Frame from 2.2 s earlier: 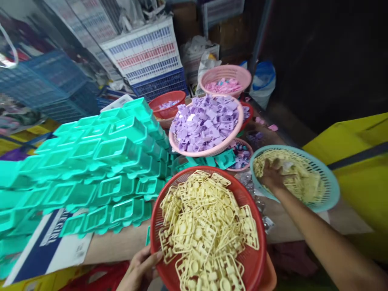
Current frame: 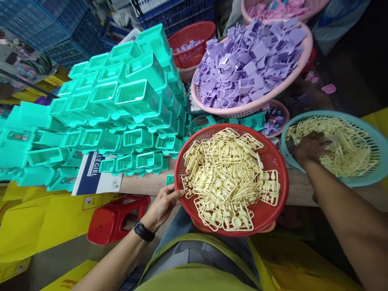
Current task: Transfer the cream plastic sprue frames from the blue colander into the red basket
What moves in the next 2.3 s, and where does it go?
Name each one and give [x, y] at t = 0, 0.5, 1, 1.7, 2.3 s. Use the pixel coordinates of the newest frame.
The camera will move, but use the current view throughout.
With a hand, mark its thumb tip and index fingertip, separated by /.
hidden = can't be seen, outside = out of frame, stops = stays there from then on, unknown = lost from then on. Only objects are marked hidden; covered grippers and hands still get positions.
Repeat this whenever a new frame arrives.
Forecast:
red plastic basket: [231, 179] [222, 188] [235, 186] [265, 179] [258, 185]
bunch of cream sprue frames: [331, 147] [331, 148] [343, 144] outside [278, 175]
left hand: [188, 193]/[188, 187] [189, 193]/[188, 185] [200, 188]/[199, 180] [227, 176]/[224, 175] [219, 183]/[217, 179]

